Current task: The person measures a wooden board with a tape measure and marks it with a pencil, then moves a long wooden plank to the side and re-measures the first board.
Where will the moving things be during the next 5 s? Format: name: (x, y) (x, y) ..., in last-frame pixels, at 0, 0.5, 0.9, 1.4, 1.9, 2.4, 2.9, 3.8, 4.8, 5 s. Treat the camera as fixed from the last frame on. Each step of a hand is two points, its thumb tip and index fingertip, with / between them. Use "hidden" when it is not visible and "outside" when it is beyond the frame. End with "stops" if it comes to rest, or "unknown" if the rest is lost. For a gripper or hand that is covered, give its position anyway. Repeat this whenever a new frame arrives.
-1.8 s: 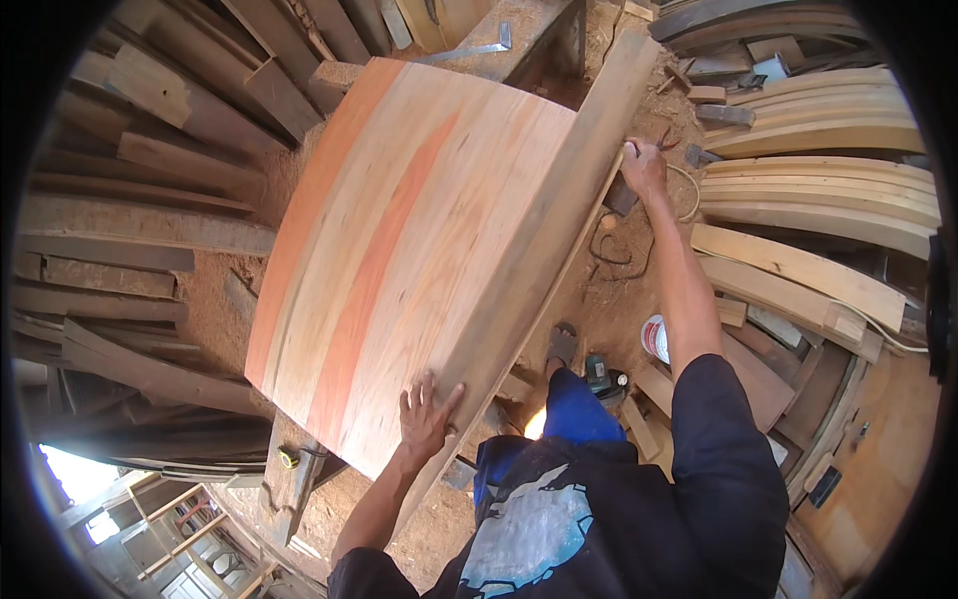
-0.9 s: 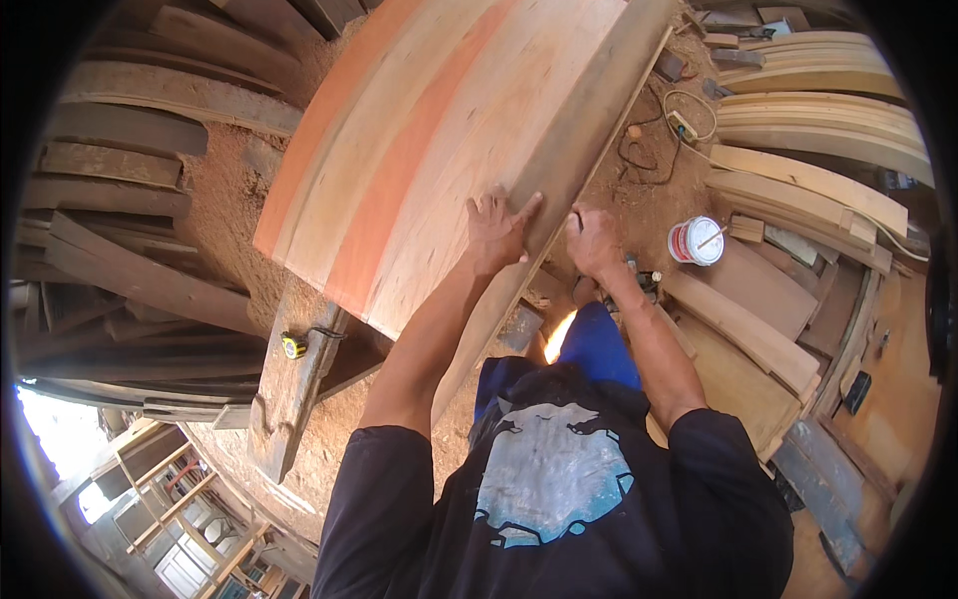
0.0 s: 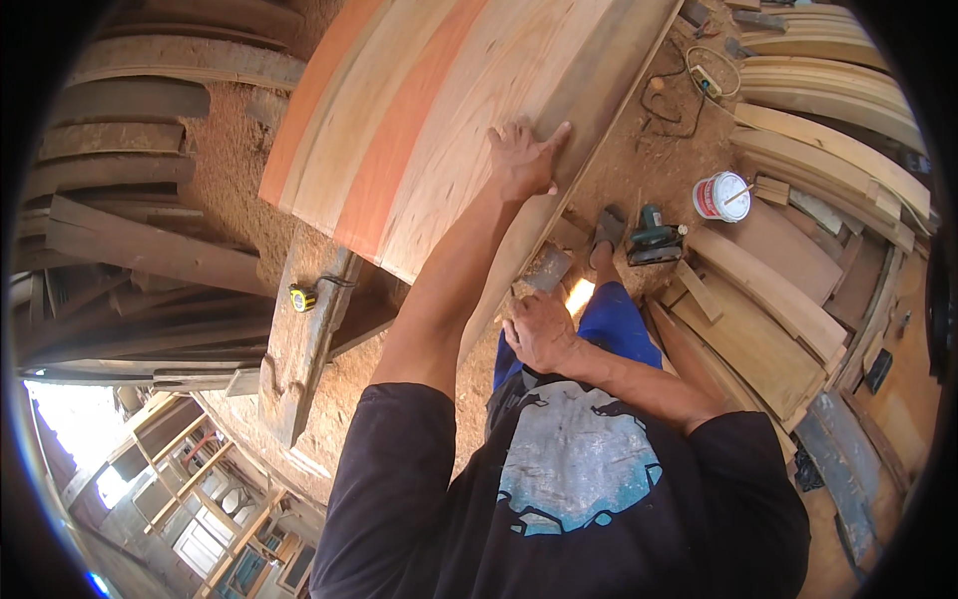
long brown wooden plank: (578, 108) (576, 112) (573, 110) (573, 110) (573, 109) (574, 110) (573, 112) (587, 104) (596, 66) (597, 64)
dark pencil: (513, 298) (492, 329) (498, 332) (506, 336) (516, 319) (566, 250) (544, 278) (588, 187) (680, 16) outside
left hand: (550, 187)/(567, 125) (551, 186)/(567, 124) (551, 185)/(567, 125) (553, 186)/(568, 126) (553, 185)/(568, 125) (552, 187)/(566, 127) (551, 188)/(567, 126) (541, 192)/(562, 128) (535, 210)/(549, 152) (535, 212)/(547, 155)
right hand: (510, 323)/(520, 311) (492, 364)/(498, 346) (491, 375)/(491, 365) (497, 341)/(492, 333) (505, 322)/(502, 318) (548, 251)/(546, 246) (532, 279)/(529, 272) (579, 189)/(573, 192) (672, 12)/(669, 20) outside/(681, 2)

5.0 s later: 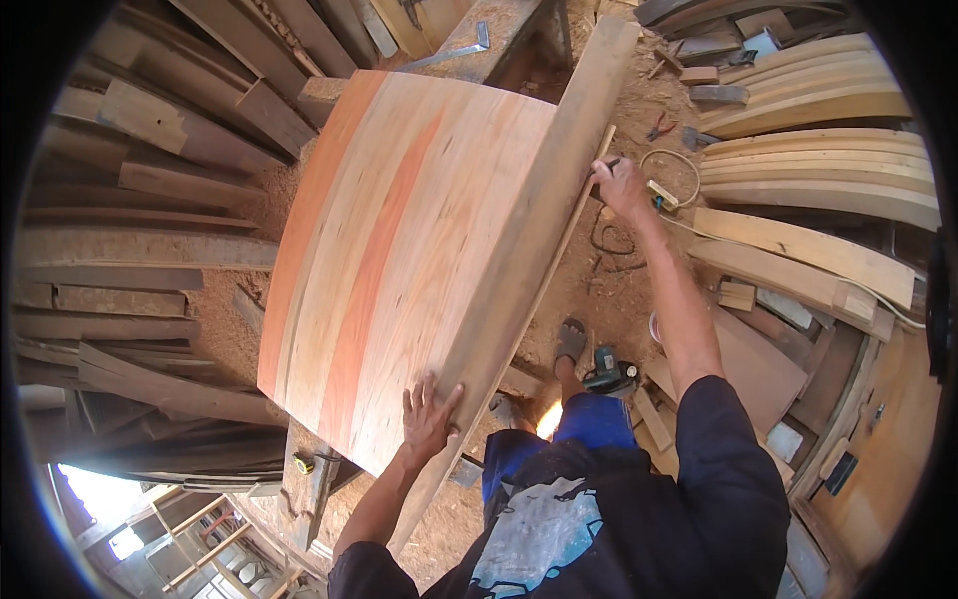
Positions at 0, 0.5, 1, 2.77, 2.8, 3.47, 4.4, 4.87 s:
long brown wooden plank: (512, 270) (518, 261) (517, 262) (482, 355) (483, 355) (535, 409) (536, 480) (546, 549)
dark pencil: (608, 166) (622, 125) (614, 142) (535, 450) (535, 451) hidden hidden hidden
left hand: (455, 430)/(460, 387) (455, 432)/(460, 391) (455, 431)/(460, 390) (474, 427)/(453, 385) (474, 431)/(453, 389) (482, 522)/(472, 485) (479, 530)/(463, 503) (514, 546)/(499, 534)
right hand: (595, 164)/(595, 174) (610, 124)/(610, 137) (605, 138)/(604, 136) (527, 454)/(526, 445) (526, 453)/(525, 444) (538, 414)/(538, 403) (520, 517)/(519, 497) (609, 592)/(618, 563)

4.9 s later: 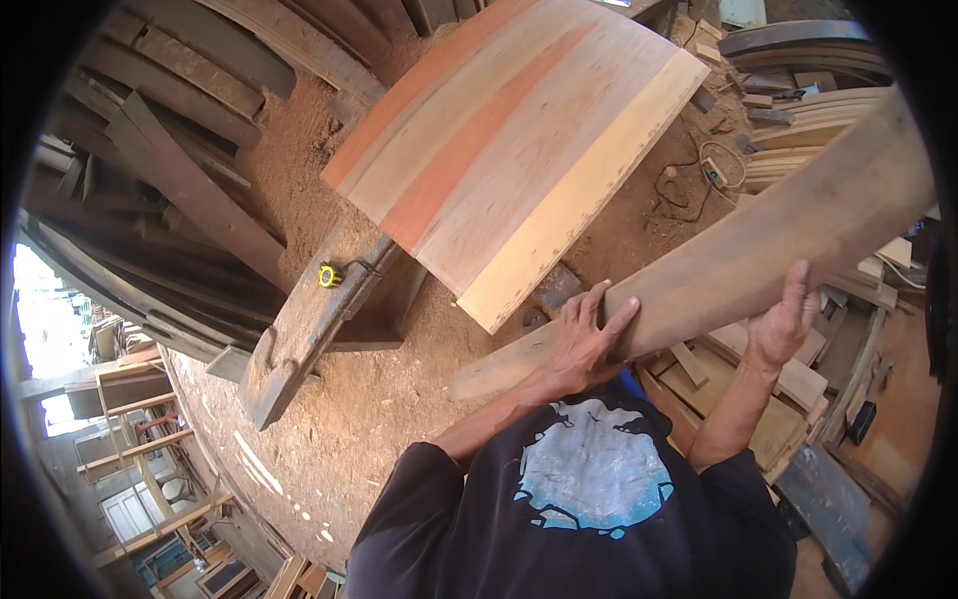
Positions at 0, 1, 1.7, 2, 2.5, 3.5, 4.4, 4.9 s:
long brown wooden plank: (711, 279) (857, 304) (842, 499) (835, 516) (831, 494) (808, 530) (801, 552) (797, 560)
left hand: (619, 364)/(635, 300) (724, 327)/(725, 308) (773, 428)/(784, 414) (781, 433)/(794, 422) (755, 412)/(774, 396) (677, 390)/(689, 383) (688, 383)/(701, 375) (644, 371)/(651, 360)
right hand: (804, 262)/(795, 242) (913, 368)/(916, 333) unknown

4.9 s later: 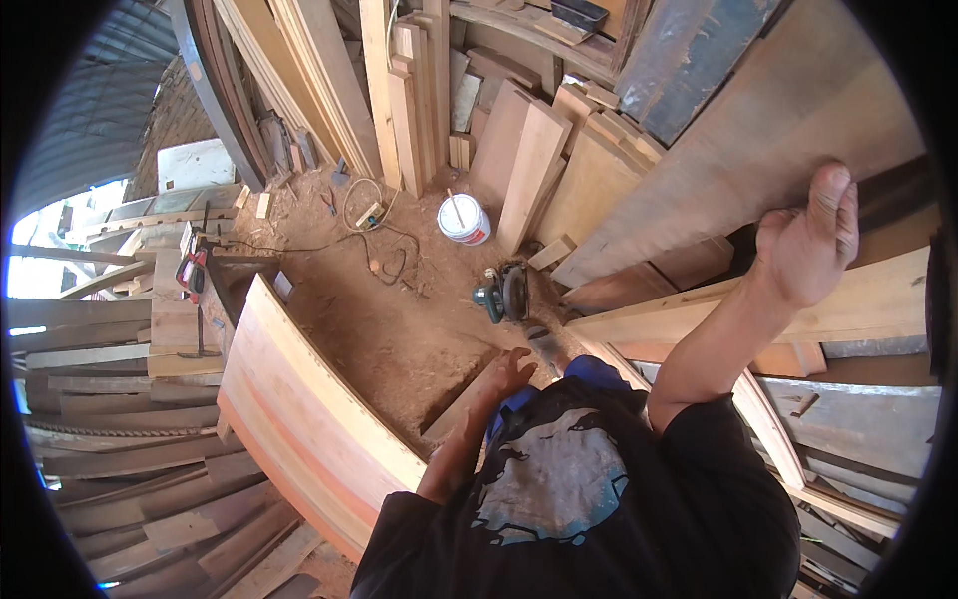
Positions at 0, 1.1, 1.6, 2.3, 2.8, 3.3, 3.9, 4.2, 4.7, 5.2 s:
long brown wooden plank: (763, 142) (763, 139) (820, 71) outside stops
dark pencil: hidden hidden hidden (732, 166) (676, 125) hidden hidden hidden hidden hidden
left hand: (531, 364)/(525, 349) (521, 364)/(513, 350) (514, 365)/(508, 357) (499, 385)/(492, 379) (494, 379)/(491, 378) (493, 395)/(486, 390) (441, 419)/(410, 421) (466, 454)/(434, 469) (460, 456)/(440, 462) (462, 574)/(455, 594)
right hand: (847, 157)/(822, 166) (832, 148)/(811, 169) (757, 150)/(747, 151) (675, 172)/(711, 153) (643, 134)/(672, 116) (667, 132)/(696, 130) (508, 309)/(510, 297) (507, 320)/(514, 320) (469, 308)/(475, 309) (480, 363)/(487, 357)

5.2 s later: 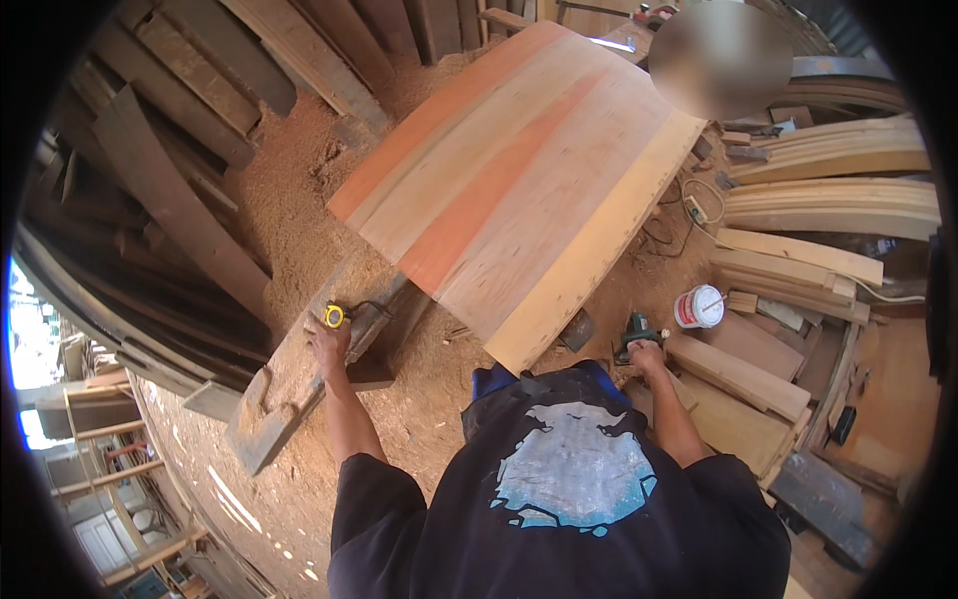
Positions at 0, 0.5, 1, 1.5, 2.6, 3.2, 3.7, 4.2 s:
dark pencil: hidden hidden (561, 283) (572, 312) hidden (584, 241) (638, 292) (633, 291)
yellow tape measure: (334, 314) (342, 310) (532, 316) (562, 338) (610, 351) (575, 266) (631, 314) (627, 314)
left hand: (348, 321)/(310, 311) (355, 318)/(325, 309) (536, 334)/(508, 308) (549, 335)/(549, 335) (393, 254)/(401, 266) (488, 310)/(487, 316) (485, 312)/(488, 324) (481, 312)/(483, 325)
right hand: (631, 344)/(631, 348) (637, 351)/(639, 353) (531, 324)/(550, 298) (545, 340)/(564, 323) (609, 348)/(605, 341) (566, 262)/(568, 259) (623, 314)/(626, 303) (619, 315)/(623, 302)

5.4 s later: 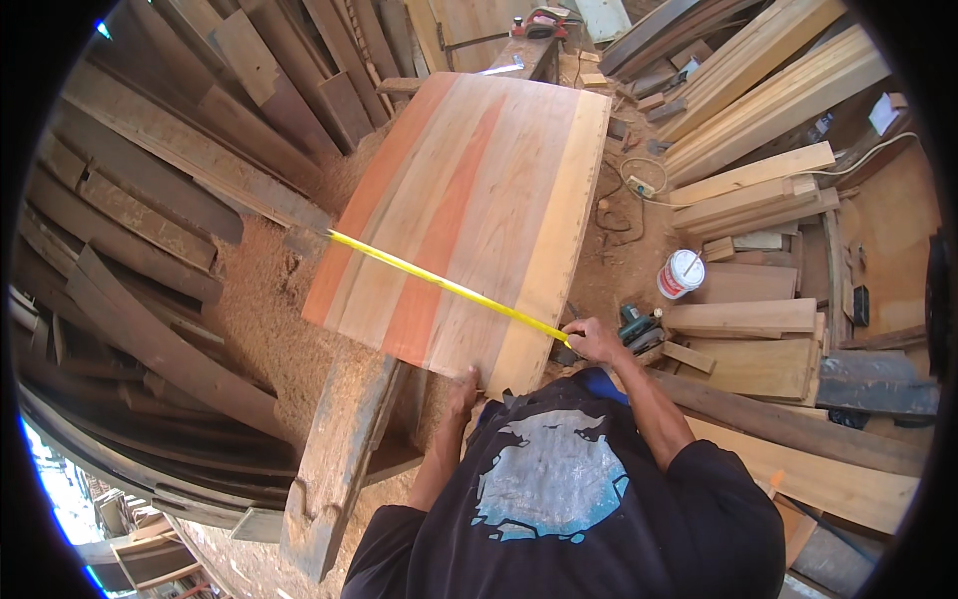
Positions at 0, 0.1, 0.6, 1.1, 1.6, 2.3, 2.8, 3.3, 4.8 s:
dark pencil: (575, 314) (578, 314) hidden hidden hidden hidden hidden (492, 295) (566, 358)
yellow tape measure: (572, 340) (573, 341) (609, 375) (606, 384) (571, 384) (598, 389) (594, 363) (499, 321) (568, 382)
left hand: (474, 365)/(481, 376) (474, 365)/(481, 375) (474, 365)/(482, 376) (484, 369)/(487, 378) (531, 400)/(529, 412) (454, 364)/(456, 366) (448, 373)/(451, 375) (496, 376)/(498, 382) (507, 385)/(507, 386)
right hand: (572, 341)/(568, 333) (572, 341)/(567, 333) (604, 379)/(605, 374) (600, 392)/(605, 384) (566, 392)/(565, 368) (591, 402)/(583, 378) (584, 371)/(582, 357) (490, 327)/(494, 317) (562, 390)/(563, 372)

